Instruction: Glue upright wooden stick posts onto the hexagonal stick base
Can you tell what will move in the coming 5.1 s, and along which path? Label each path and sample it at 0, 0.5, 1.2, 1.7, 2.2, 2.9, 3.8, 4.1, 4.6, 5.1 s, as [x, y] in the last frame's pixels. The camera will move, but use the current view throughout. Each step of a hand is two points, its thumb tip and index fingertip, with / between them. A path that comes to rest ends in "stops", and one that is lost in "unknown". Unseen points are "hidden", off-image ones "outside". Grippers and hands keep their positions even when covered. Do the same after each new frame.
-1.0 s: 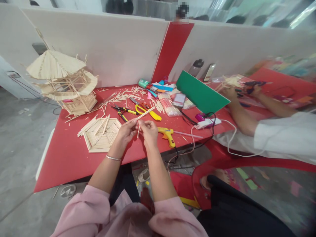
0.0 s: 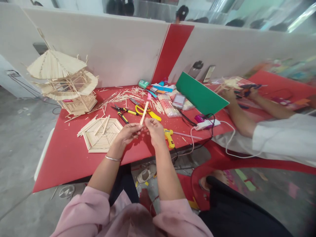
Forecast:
bundled wooden stick post: [144, 113] [140, 113] [146, 115] [146, 115] [146, 115] [146, 115] [145, 118] [146, 118] [148, 118] [150, 120]
left hand: [144, 127]/[142, 127] [141, 127]/[141, 126] [144, 128]/[143, 128] [145, 128]/[143, 128] [145, 129]/[144, 129] [146, 131]/[143, 130] [147, 134]/[144, 132] [147, 136]/[144, 134] [149, 134]/[146, 134] [150, 133]/[147, 134]
right hand: [146, 119]/[147, 123] [141, 134]/[140, 134] [147, 123]/[146, 123] [146, 123]/[145, 123] [145, 124]/[145, 124] [145, 123]/[144, 123] [145, 123]/[144, 124] [145, 125]/[142, 126] [147, 124]/[144, 127] [159, 110]/[155, 108]

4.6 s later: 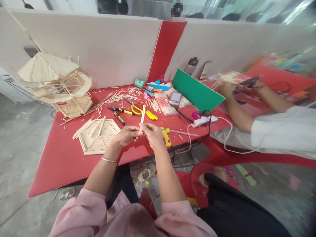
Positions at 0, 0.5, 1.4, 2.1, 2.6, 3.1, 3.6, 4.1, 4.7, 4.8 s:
bundled wooden stick post: [143, 117] [145, 119] [142, 129] [145, 131] stops
left hand: [143, 133]/[141, 133] [145, 133]/[143, 134] [144, 136]/[142, 137] [145, 137]/[143, 140] stops
right hand: [141, 124]/[139, 127] [152, 109]/[149, 107] [140, 121]/[138, 121] [149, 128]/[148, 117] [144, 125]/[143, 124] [145, 125]/[144, 125] [145, 126]/[145, 123] [158, 121]/[154, 117] [147, 133]/[149, 127] [147, 132]/[149, 128]

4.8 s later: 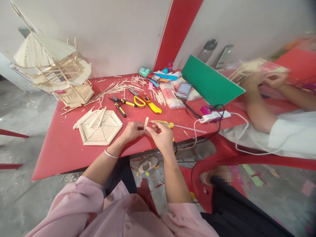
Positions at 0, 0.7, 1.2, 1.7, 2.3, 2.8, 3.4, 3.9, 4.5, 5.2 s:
bundled wooden stick post: [146, 123] [148, 127] [148, 127] [147, 127] [147, 127] [147, 128] [145, 125] [141, 126] stops
left hand: [147, 131]/[142, 133] [146, 134]/[146, 135] [147, 134]/[147, 135] [147, 134]/[146, 136] [146, 134]/[146, 136] [146, 134]/[145, 136] [148, 128]/[148, 115] [146, 126]/[145, 121] [146, 124]/[145, 123] [146, 124]/[147, 124]
right hand: [148, 126]/[151, 121] [151, 121]/[150, 118] [150, 121]/[150, 119] [149, 121]/[149, 119] [148, 121]/[148, 120] [147, 123]/[149, 117] [146, 120]/[146, 119] [142, 120]/[143, 120] [149, 117]/[147, 117] [149, 119]/[147, 124]

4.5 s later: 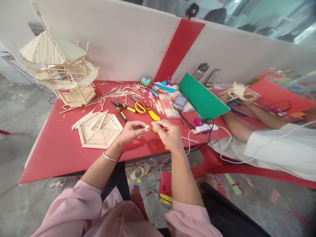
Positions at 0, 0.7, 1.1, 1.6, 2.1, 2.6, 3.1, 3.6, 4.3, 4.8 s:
bundled wooden stick post: [145, 131] [144, 133] [144, 133] [143, 132] [142, 136] [143, 138] [145, 134] [126, 112] [111, 122] [107, 124]
left hand: [150, 130]/[148, 129] [150, 130]/[150, 130] [150, 131]/[149, 131] [149, 130]/[147, 130] [148, 135]/[144, 131] [149, 139]/[147, 136] [144, 138]/[144, 129] [77, 109]/[79, 111] [83, 120]/[82, 121] [79, 118]/[80, 119]
right hand: [153, 124]/[150, 124] [153, 126]/[150, 130] [152, 126]/[153, 132] [153, 122]/[151, 121] [144, 129]/[141, 127] [146, 131]/[143, 130] [150, 128]/[147, 125] [133, 101]/[135, 103] [110, 112]/[113, 112] [109, 119]/[109, 118]

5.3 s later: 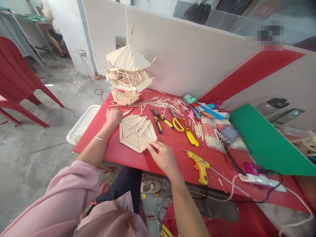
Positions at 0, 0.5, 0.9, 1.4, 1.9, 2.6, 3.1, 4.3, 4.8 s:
thin wooden stick: hidden [125, 114] [164, 137] [180, 153] [180, 153] [178, 146] [171, 144] [186, 138] [187, 139]
pair of thin wooden sticks: hidden [125, 117] [167, 138] [183, 155] [182, 154] [180, 149] hidden [174, 152] [174, 152]
yellow hot glue gun: [200, 163] [200, 163] [200, 163] [200, 163] [200, 163] [200, 163] [198, 162] [213, 155] [197, 155]
left hand: [122, 115]/[121, 117] [117, 114]/[119, 116] [163, 145]/[160, 143] [184, 163]/[179, 162] [187, 160]/[180, 162] [183, 157]/[175, 156] [166, 147]/[161, 148] [178, 145]/[173, 152] [178, 145]/[174, 152]
right hand: [149, 146]/[146, 144] [152, 159]/[148, 158] [180, 157]/[176, 150] [184, 155]/[178, 153] [181, 155]/[178, 152] [195, 158]/[190, 154] [200, 173]/[203, 168] [200, 159]/[204, 158] [192, 159]/[197, 160]

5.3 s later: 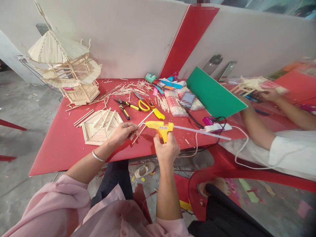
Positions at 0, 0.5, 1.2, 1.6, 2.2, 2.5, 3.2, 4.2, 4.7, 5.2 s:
yellow hot glue gun: [162, 128] [166, 128] [174, 127] [178, 127] [181, 126] [182, 126] [175, 127] [168, 127] [163, 127] [163, 127]
right hand: [158, 135]/[163, 133] [163, 134]/[166, 134] [169, 134]/[173, 134] [174, 134]/[176, 134] [176, 133]/[179, 132] [177, 132]/[179, 133] [170, 134]/[173, 133] [165, 134]/[167, 133] [161, 135]/[162, 135] [162, 135]/[163, 135]

